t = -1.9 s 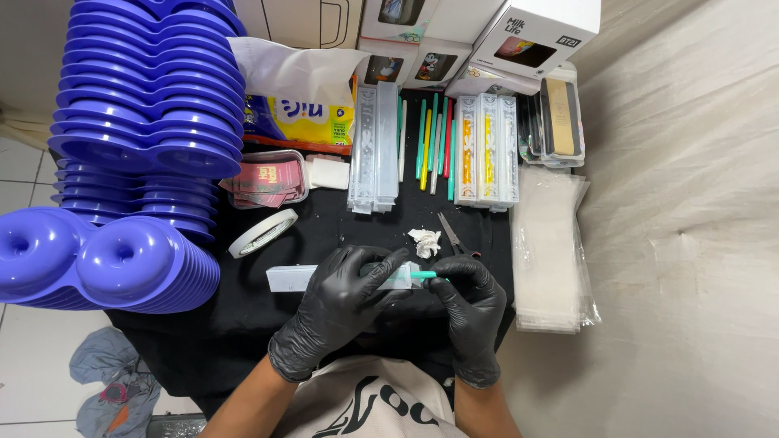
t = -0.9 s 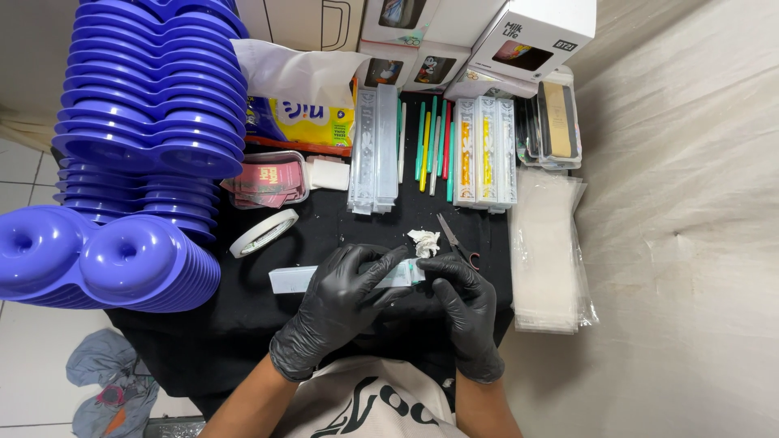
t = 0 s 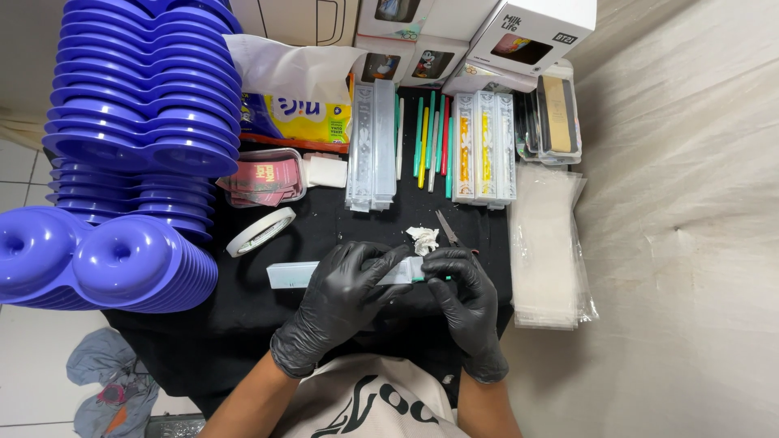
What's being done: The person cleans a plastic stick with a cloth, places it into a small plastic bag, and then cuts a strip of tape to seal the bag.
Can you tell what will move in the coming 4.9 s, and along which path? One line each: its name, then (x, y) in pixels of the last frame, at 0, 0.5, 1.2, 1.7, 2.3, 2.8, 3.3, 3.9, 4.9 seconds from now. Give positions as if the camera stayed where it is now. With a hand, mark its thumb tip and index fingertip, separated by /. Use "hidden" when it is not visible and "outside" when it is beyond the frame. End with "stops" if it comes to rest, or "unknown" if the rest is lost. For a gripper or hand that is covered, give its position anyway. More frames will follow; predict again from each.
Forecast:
long translucent plastic case: (343, 274) (338, 272) (329, 268) (332, 269) (330, 268) (349, 275) (349, 273) (346, 272) (365, 274)
green plastic stick: (417, 279) (416, 276) (419, 263) (465, 263) (461, 264) (423, 270) (416, 264) hidden hidden
left hand: (402, 281)/(404, 247) (393, 279)/(398, 249) (392, 273)/(387, 240) (392, 274)/(394, 243) (390, 271)/(391, 243) (406, 287)/(409, 254) (408, 281)/(411, 246) (402, 286)/(400, 250) (403, 282)/(417, 263)
right hand: (427, 276)/(424, 265) (433, 279)/(433, 273) (441, 274)/(445, 268) (520, 264)/(515, 266) (507, 264)/(508, 266) (429, 282)/(417, 243) (437, 274)/(431, 268) (426, 279)/(420, 262) (419, 282)/(426, 264)

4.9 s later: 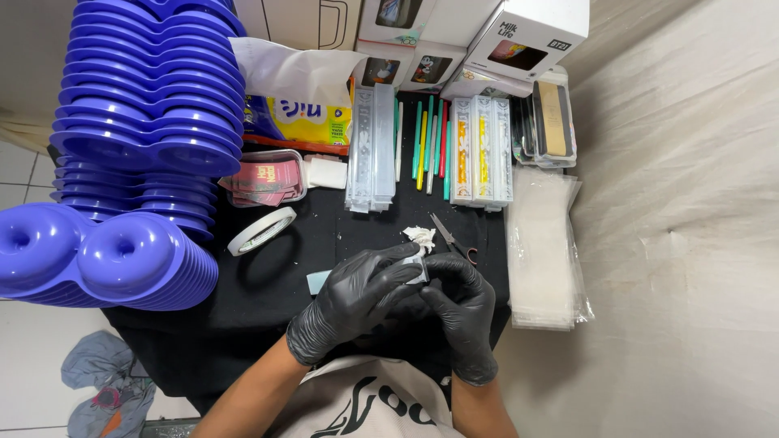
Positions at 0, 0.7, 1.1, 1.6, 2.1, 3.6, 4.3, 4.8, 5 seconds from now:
long translucent plastic case: (365, 276) (358, 277) (346, 278) stops
roll of white tape: (262, 230) (262, 230) (262, 230) (262, 230) (258, 236) (366, 253) (368, 251) (372, 256) (372, 256)
black and pink scissors: (452, 242) (452, 242) (452, 242) (452, 242) (442, 250) (449, 245) (397, 295) (390, 292) (391, 291)
left hand: (403, 284)/(417, 266) (415, 277)/(420, 260) (410, 283)/(411, 266) (318, 259)/(308, 225) (247, 243)/(246, 223) (381, 292)/(364, 252) (380, 284)/(373, 247) (377, 290)/(379, 254) (380, 291)/(380, 253)
right hand: (418, 284)/(425, 267) (439, 268)/(432, 265) (432, 258)/(433, 256) (458, 255)/(465, 246) (460, 259)/(461, 246) (471, 248)/(462, 238) (408, 299)/(410, 274) stops

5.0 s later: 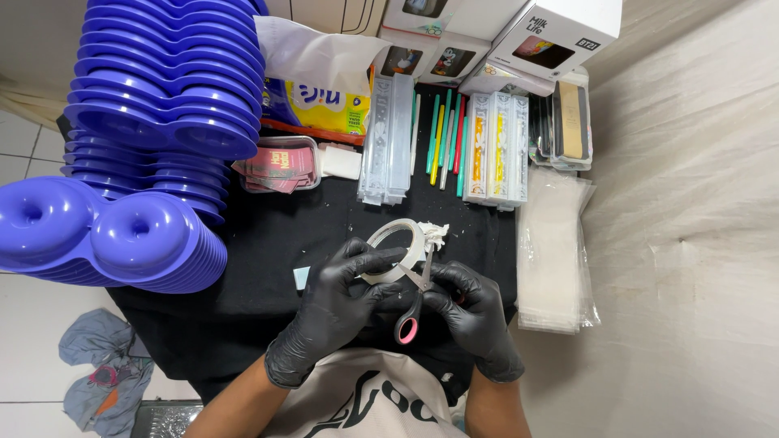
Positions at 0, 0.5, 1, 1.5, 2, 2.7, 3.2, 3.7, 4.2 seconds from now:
roll of white tape: (393, 251) (390, 251) (387, 252) (387, 250) (384, 251) (386, 247) (386, 247) (401, 265) (402, 265)
black and pink scissors: (424, 288) (422, 288) (452, 269) (428, 275) (448, 285) (417, 270) (420, 268) (452, 253) (466, 255)
left hand: (399, 286)/(403, 248) (397, 286)/(400, 248) (397, 287)/(399, 248) (401, 274)/(400, 254) (406, 274)/(396, 254) (400, 265)/(388, 222) (397, 269)/(388, 225) (375, 250)/(386, 217) (384, 255)/(397, 228)
right hand: (422, 292)/(425, 268) (423, 293)/(425, 269) (456, 276)/(465, 256) (426, 277)/(432, 264) (443, 281)/(442, 266) (445, 251)/(452, 249) (397, 281)/(430, 261) (431, 271)/(459, 251) (442, 267)/(455, 240)

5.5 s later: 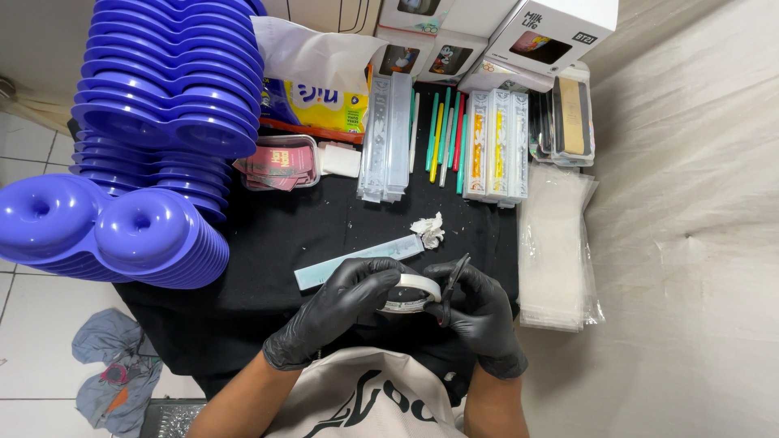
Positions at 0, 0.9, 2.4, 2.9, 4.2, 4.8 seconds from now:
roll of white tape: (405, 293) (408, 293) (417, 292) (422, 295) (389, 250) (387, 253)
black and pink scissors: (452, 287) (452, 283) (466, 278) (465, 275) (422, 293) (430, 285)
left hand: (400, 269)/(413, 284) (396, 265)/(401, 291) (383, 255)/(420, 256) (415, 319)/(419, 288) (404, 286)/(393, 276) (406, 281)/(391, 269)
right hand: (421, 305)/(431, 273) (421, 304)/(433, 271) (435, 300)/(447, 265) (438, 298)/(449, 266) (410, 319)/(423, 270) (414, 306)/(430, 262)

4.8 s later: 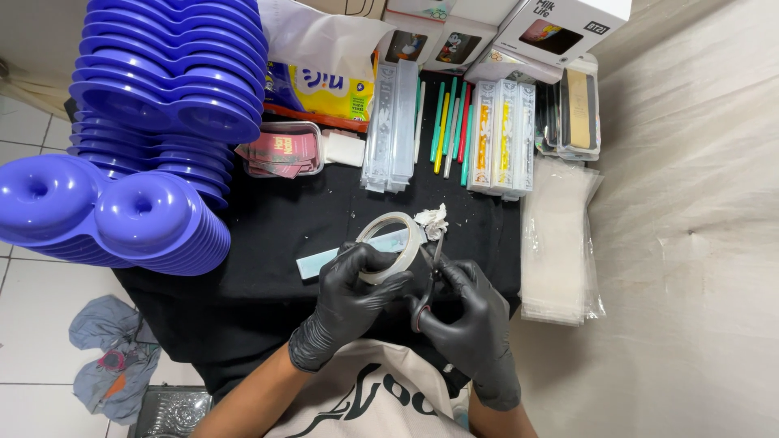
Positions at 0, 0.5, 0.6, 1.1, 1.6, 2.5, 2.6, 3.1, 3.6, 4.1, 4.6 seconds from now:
roll of white tape: (388, 247) (386, 250) (385, 252) (378, 257) (377, 256) (391, 245) (389, 246) (392, 244) (389, 248) (399, 244) (412, 242)
black and pink scissors: (432, 280) (413, 292) (412, 294) (412, 296) (412, 294) (420, 288) (421, 288) (422, 287) (432, 275) (474, 252) (466, 251)
left hand: (407, 275)/(393, 263) (398, 280)/(393, 265) (396, 282)/(393, 267) (397, 285)/(389, 274) (399, 281)/(385, 277) (402, 275)/(396, 260) (403, 272)/(396, 259) (405, 269)/(396, 258) (407, 266)/(390, 267) (405, 262)/(400, 243) (404, 258)/(397, 240)
right hand: (415, 300)/(432, 256) (404, 316)/(413, 271) (400, 319)/(413, 271) (396, 318)/(410, 278) (398, 315)/(413, 272) (408, 311)/(422, 263) (411, 314)/(422, 263) (413, 309)/(423, 263) (418, 301)/(432, 252) (447, 269)/(476, 246) (463, 275)/(481, 233)

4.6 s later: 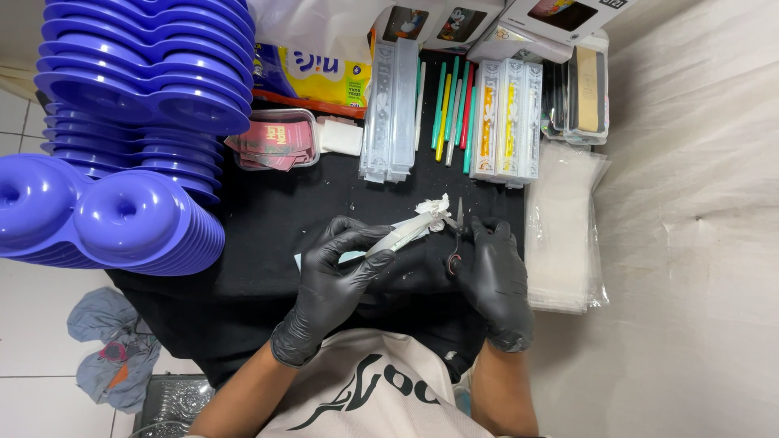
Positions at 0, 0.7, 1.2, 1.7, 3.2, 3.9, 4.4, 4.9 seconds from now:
roll of white tape: (402, 232) (412, 255) (418, 268) (424, 281) (428, 284) (427, 277) (376, 216) (367, 215)
black and pink scissors: (459, 237) (442, 230) (442, 230) (442, 230) (442, 230) (442, 230) (448, 246) (454, 244)
left hand: (394, 249)/(386, 229) (398, 255)/(392, 239) (404, 266)/(402, 245) (401, 269)/(403, 260) (399, 285)/(405, 276) (404, 279)/(399, 273) (365, 227)/(365, 230) (359, 215)/(355, 224)
right hand: (456, 261)/(475, 219) (452, 256)/(447, 219) (440, 258)/(443, 242) (444, 260)/(443, 246) (443, 259)/(441, 249) (434, 247)/(430, 237) (447, 255)/(458, 242) (448, 264)/(462, 245)

